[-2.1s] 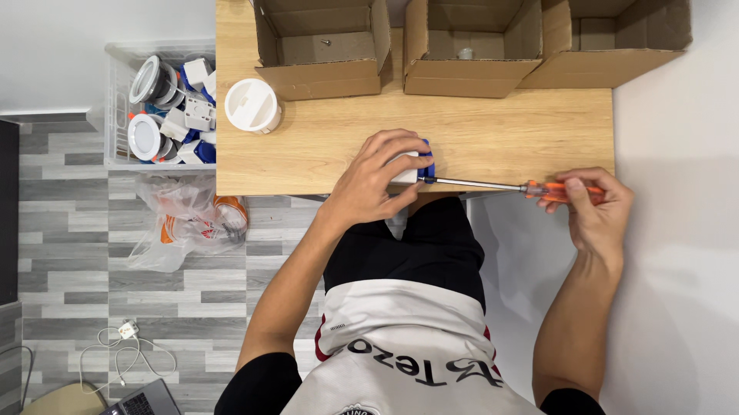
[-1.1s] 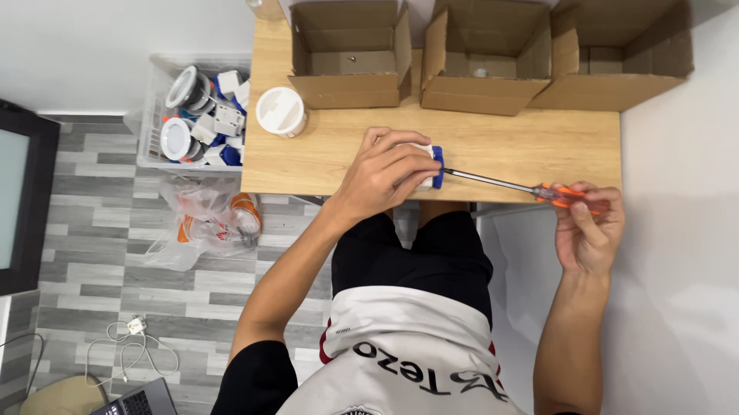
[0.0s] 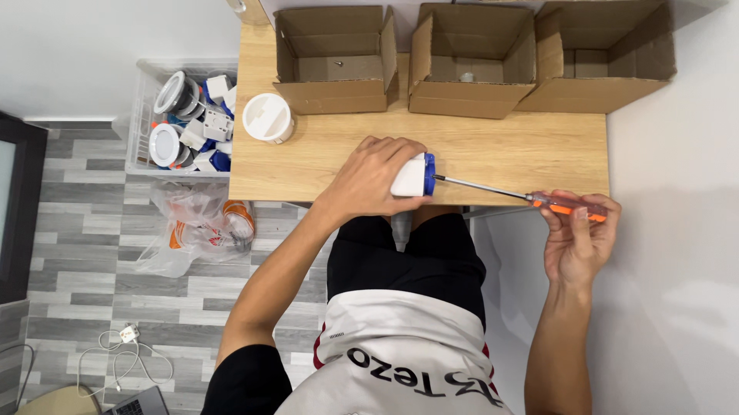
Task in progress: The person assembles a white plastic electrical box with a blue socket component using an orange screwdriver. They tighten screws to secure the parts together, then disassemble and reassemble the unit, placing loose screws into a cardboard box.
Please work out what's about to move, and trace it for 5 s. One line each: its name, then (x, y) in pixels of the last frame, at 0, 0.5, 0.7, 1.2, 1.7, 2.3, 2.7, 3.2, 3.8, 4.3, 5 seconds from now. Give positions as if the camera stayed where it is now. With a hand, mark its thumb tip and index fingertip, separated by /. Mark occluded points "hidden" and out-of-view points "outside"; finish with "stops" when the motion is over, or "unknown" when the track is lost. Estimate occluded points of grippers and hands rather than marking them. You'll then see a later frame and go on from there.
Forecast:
orange-handled screwdriver: (528, 197) (527, 210) (529, 213) (526, 213) (521, 212) stops
left hand: (430, 200)/(422, 154) (437, 208)/(430, 180) stops
right hand: (580, 206)/(586, 201) (583, 216)/(586, 211) (583, 218)/(586, 214) (581, 218)/(581, 213) (568, 205)/(566, 220) (548, 227)/(566, 187) (560, 209)/(563, 205) (551, 235)/(573, 188) (566, 218)/(575, 209) (573, 194)/(547, 206) (543, 235)/(562, 184)

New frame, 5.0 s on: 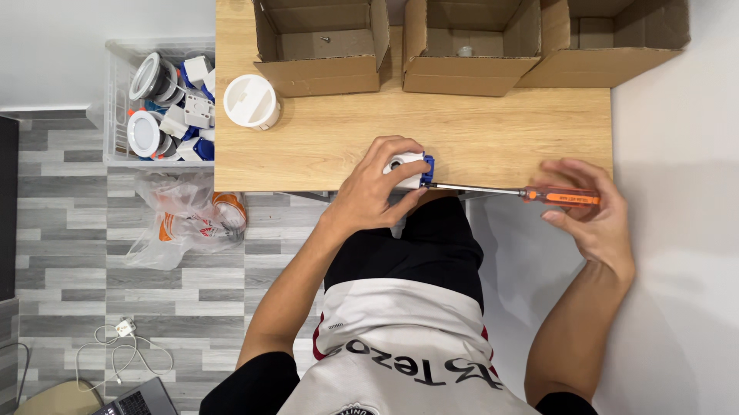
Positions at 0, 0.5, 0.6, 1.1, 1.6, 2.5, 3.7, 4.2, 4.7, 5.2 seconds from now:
orange-handled screwdriver: (522, 193) (524, 194) (524, 192) (523, 196) (526, 196) (520, 198) (517, 202) (515, 154) (487, 137) (485, 142)
white plastic electrical box: (403, 171) (403, 170) (403, 170) (403, 171) (403, 170) (404, 170) (400, 168) (401, 167) (397, 158) (399, 150)
left hand: (423, 186)/(428, 168) (423, 186)/(428, 168) (423, 186)/(428, 168) (424, 186)/(427, 168) (423, 186)/(428, 168) (423, 186)/(428, 168) (418, 182)/(419, 180) (421, 175)/(416, 180) (429, 181)/(427, 178) (346, 26)/(332, 29)
right hand: (546, 217)/(566, 163) (560, 205)/(568, 193) (555, 207)/(573, 194) (565, 198)/(564, 193) (557, 213)/(585, 191) (562, 206)/(557, 184) (548, 227)/(564, 234) (551, 178)/(560, 189) (521, 145)/(536, 134) (507, 148)/(518, 143)

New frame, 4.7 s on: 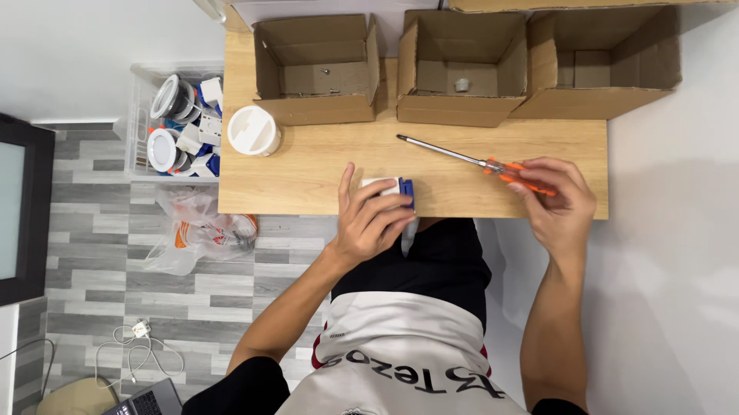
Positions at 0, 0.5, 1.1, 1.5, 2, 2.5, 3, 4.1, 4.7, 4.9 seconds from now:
white plastic electrical box: (382, 194) (381, 190) (382, 189) (374, 187) (352, 164) stops
blue and black socket with flip lid: (406, 194) (408, 198) (412, 197) (414, 187) (434, 175) (433, 166) (442, 160) (424, 196) (424, 180) (414, 198)
black rubber gasket: hidden hidden hidden hidden hidden hidden (397, 132) (582, 67) stops
left hand: (415, 215)/(413, 211) (330, 78)/(319, 78) (387, 194)/(381, 163) (388, 190)/(385, 166) (408, 178)/(417, 165) (425, 179)/(436, 182) (359, 169)/(370, 163) (534, 135)/(503, 133) (404, 223)/(398, 196) (406, 218)/(402, 185)
right hand: (509, 179)/(524, 169) (497, 181)/(506, 177) (471, 202)/(486, 185) (402, 199)/(403, 174) (443, 181)/(438, 158) (450, 168)/(443, 149) (465, 162)/(455, 148) (442, 181)/(440, 168) (443, 187)/(445, 168) (426, 220)/(440, 199)

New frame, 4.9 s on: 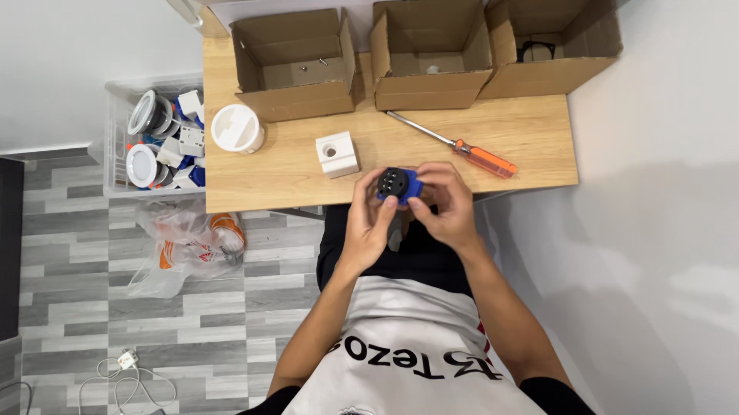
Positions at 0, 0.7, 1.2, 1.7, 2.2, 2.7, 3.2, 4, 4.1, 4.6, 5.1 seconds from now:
orange-handled screwdriver: (455, 145) (454, 145) (467, 219) (432, 238) (430, 236) (428, 235) (428, 234) (433, 233) (434, 233) (426, 233) (424, 232)
blue and black socket with flip lid: (397, 186) (398, 161) (392, 158) (396, 156) stops
left hand: (391, 198)/(384, 168) (427, 172)/(417, 145) (417, 161)/(408, 142) (379, 141)/(408, 140) stops
right hand: (410, 198)/(421, 177) (458, 165)/(463, 144) (470, 235)/(468, 205) (434, 253)/(431, 230) (429, 248)/(430, 222) (429, 254)/(430, 224) (430, 252)/(428, 220) (432, 247)/(431, 219) (431, 246)/(427, 217) (423, 244)/(423, 213) (422, 245)/(422, 216)

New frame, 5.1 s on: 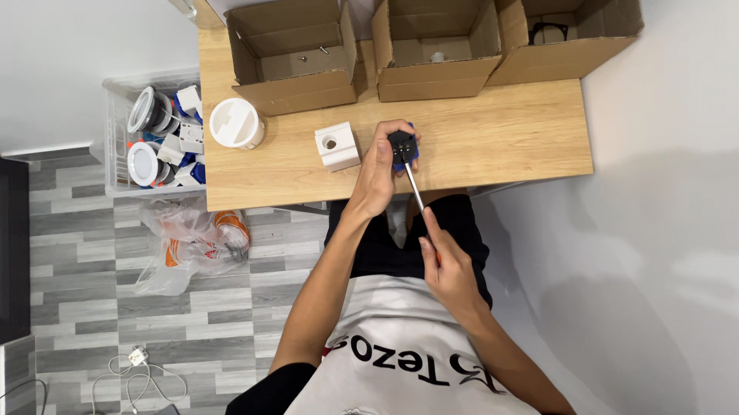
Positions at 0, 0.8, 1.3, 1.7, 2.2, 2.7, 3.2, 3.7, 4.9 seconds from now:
orange-handled screwdriver: (430, 227) (422, 235) (431, 234) (431, 233) (430, 236) (460, 237) (492, 175) (467, 132) (461, 125)
blue and black socket with flip lid: (403, 149) (398, 151) (395, 150) (400, 152) (400, 151) (395, 150) (396, 180) (404, 178) (431, 136)
left hand: (383, 134)/(417, 132) (369, 140)/(407, 137) (362, 139)/(405, 134) (370, 145)/(409, 137) (378, 141)/(416, 134) (365, 140)/(402, 128) (391, 192)/(386, 138) (426, 202)/(406, 153) (418, 153)/(409, 113)
right hand: (428, 241)/(428, 211) (429, 248)/(421, 214) (435, 252)/(429, 222) (428, 246)/(427, 217) (434, 246)/(425, 214) (469, 244)/(458, 223) (488, 189)/(494, 173) (466, 141)/(465, 131) (452, 145)/(446, 115)

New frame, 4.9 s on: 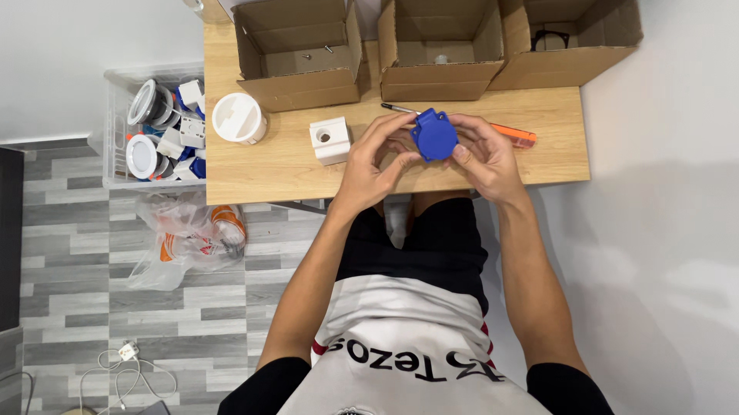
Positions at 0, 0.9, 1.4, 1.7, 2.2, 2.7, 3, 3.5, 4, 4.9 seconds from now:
blue and black socket with flip lid: (434, 136) (414, 155) (409, 160) (410, 159) (410, 159) (410, 158) (412, 158) (414, 156) (413, 154) (422, 144)
left hand: (421, 153)/(414, 112) (421, 164)/(408, 131) (398, 114)/(393, 151) (397, 106)/(394, 144) (395, 106)/(393, 143) (394, 109)/(391, 143) (403, 117)/(398, 147) (411, 130)/(406, 141) (423, 156)/(411, 130) (436, 174)/(417, 116)
right hand: (455, 146)/(450, 117) (426, 178)/(419, 137) (428, 183)/(415, 147) (430, 184)/(418, 146) (430, 184)/(416, 145) (429, 183)/(416, 146) (427, 181)/(415, 144) (427, 178)/(416, 140) (428, 176)/(419, 134) (435, 165)/(428, 122)

